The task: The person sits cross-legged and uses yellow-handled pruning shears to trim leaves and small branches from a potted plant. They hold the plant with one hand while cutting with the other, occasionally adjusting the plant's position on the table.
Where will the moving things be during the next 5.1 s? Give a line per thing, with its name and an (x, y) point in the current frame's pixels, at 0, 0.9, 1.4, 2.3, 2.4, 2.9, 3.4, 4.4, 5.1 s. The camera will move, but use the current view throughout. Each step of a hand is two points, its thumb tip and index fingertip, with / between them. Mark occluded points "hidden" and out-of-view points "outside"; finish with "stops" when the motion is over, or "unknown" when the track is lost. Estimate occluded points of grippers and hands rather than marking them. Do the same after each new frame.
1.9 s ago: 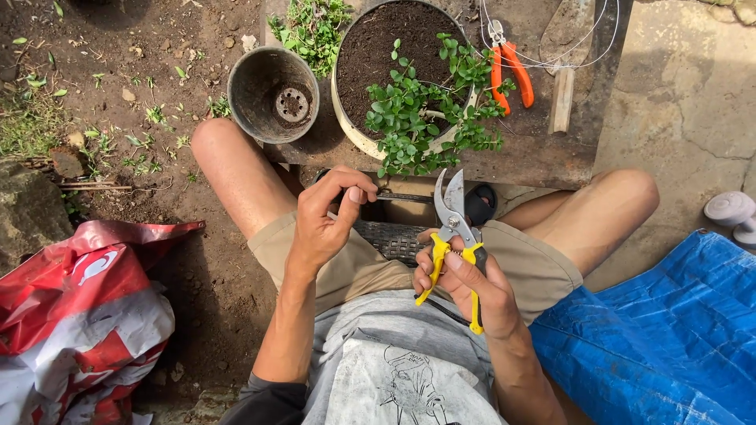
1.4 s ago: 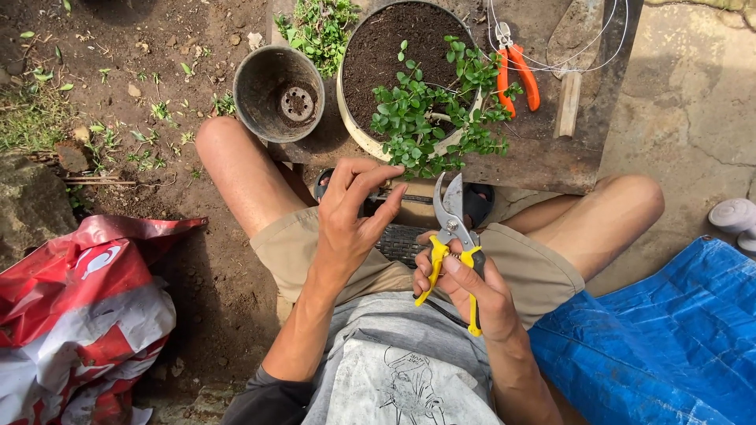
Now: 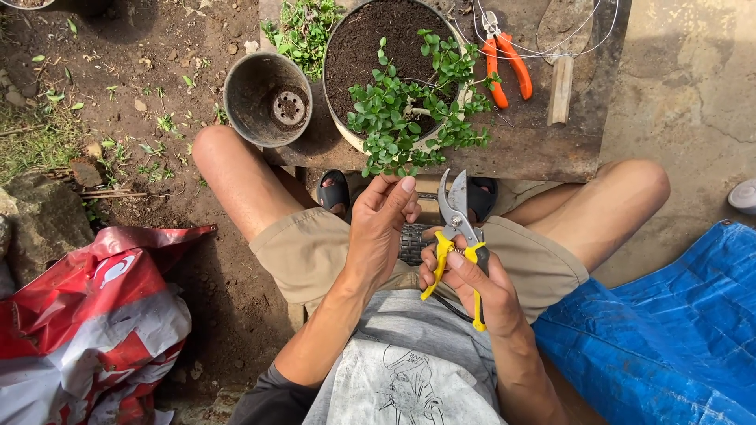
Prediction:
yellow-handled pruning shears: (457, 237) (453, 237) (453, 239) (453, 239) (453, 240) (450, 240) (440, 219) (440, 174) (438, 182)
left hand: (410, 181)/(413, 181) (395, 180)/(398, 173) (370, 169)/(388, 169) (369, 168)/(384, 167) (374, 170)/(387, 167) (375, 168)/(386, 167) (378, 164)/(376, 150) (381, 130)/(370, 152) (366, 138)/(367, 128)
right hand: (453, 259)/(427, 237) (449, 257)/(424, 233) (449, 257)/(424, 235) (449, 258)/(425, 235) (449, 259)/(425, 236) (445, 259)/(421, 235) (431, 224)/(423, 227) (422, 179)/(424, 210) (424, 188)/(424, 214)

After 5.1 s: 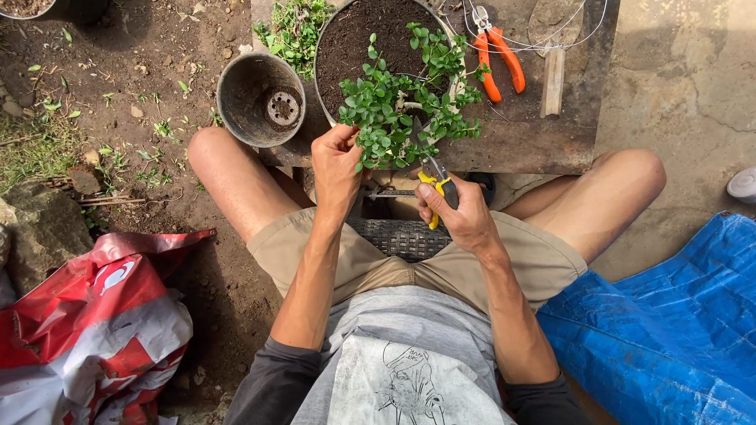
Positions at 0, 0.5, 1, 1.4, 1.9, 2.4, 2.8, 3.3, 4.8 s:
yellow-handled pruning shears: (433, 177) (435, 168) (438, 169) (426, 183) (425, 173) (425, 191) (437, 209) (441, 212) (437, 225)
left hand: (361, 136)/(363, 127) (384, 147)/(382, 141) (386, 155)/(379, 150) (390, 156)/(378, 153) (392, 151)/(378, 151) (390, 148)/(383, 140) (381, 173)/(372, 153) (373, 172)/(379, 156) (372, 168)/(380, 155)
right hand: (420, 183)/(420, 209) (422, 175)/(422, 201) (424, 175)/(423, 206) (414, 187)/(415, 205) (418, 183)/(412, 183) (420, 201)/(410, 192) (429, 223)/(421, 216) (434, 223)/(424, 218) (429, 242)/(417, 232)

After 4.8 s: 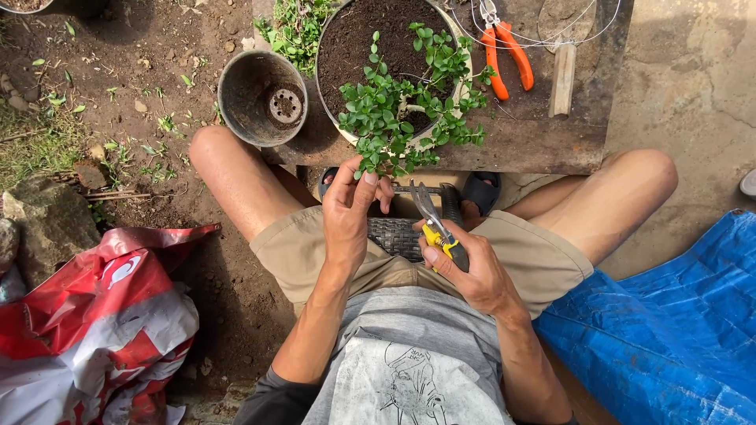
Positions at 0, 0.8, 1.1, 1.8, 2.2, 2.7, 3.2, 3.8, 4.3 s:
yellow-handled pruning shears: (436, 231) (438, 232) (439, 234) (432, 235) (434, 243) (417, 244) (404, 243) stops
left hand: (371, 174)/(379, 159) (370, 176)/(367, 157) (372, 180)/(361, 165) (376, 173)/(374, 167) (372, 163)/(367, 151) (372, 159)/(370, 156) stops
right hand: (427, 250)/(416, 238) (428, 252)/(418, 244) (430, 254)/(421, 251) (423, 256)/(414, 256) (440, 264)/(404, 258) (424, 261)/(382, 256) (412, 253)/(378, 278) (411, 245)/(383, 272) (407, 248)/(380, 273)

